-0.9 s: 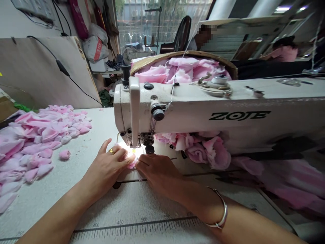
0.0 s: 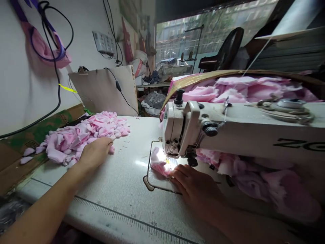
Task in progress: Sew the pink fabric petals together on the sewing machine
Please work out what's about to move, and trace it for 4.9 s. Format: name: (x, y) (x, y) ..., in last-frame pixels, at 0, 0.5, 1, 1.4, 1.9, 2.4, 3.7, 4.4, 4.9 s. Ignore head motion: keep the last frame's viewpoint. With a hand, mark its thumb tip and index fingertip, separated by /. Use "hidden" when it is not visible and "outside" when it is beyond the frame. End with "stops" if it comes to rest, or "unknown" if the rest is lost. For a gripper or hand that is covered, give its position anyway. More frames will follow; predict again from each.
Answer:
small pink fabric petal: (111, 150) (117, 153) (165, 170) (169, 170) (176, 172) (179, 172) (172, 168) (173, 166) (172, 164)
pink joined fabric petals: (159, 163) (161, 162) (164, 163) (165, 163) (167, 172) (168, 170) (166, 163) (166, 161) (163, 160)
left hand: (110, 144)/(112, 147) (118, 150)/(116, 153) (161, 171)/(155, 169) (167, 175)/(160, 171) (165, 165)/(169, 163) (164, 168)/(161, 171) (165, 167)/(162, 167) (167, 168)/(169, 167) (166, 170)/(170, 166)
right hand: (175, 177)/(173, 181) (175, 176)/(173, 178) (180, 180)/(170, 175) (180, 178)/(173, 176) (183, 179)/(184, 183) (186, 180)/(190, 185) (178, 168)/(184, 175) (180, 166)/(179, 166) (183, 164)/(184, 168)

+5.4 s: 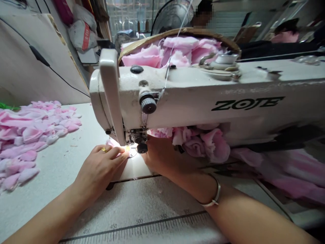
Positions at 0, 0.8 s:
pink joined fabric petals: (120, 147) (126, 153)
left hand: (118, 161)/(129, 155) (124, 154)/(123, 154)
right hand: (141, 146)/(142, 148) (143, 155)/(141, 155)

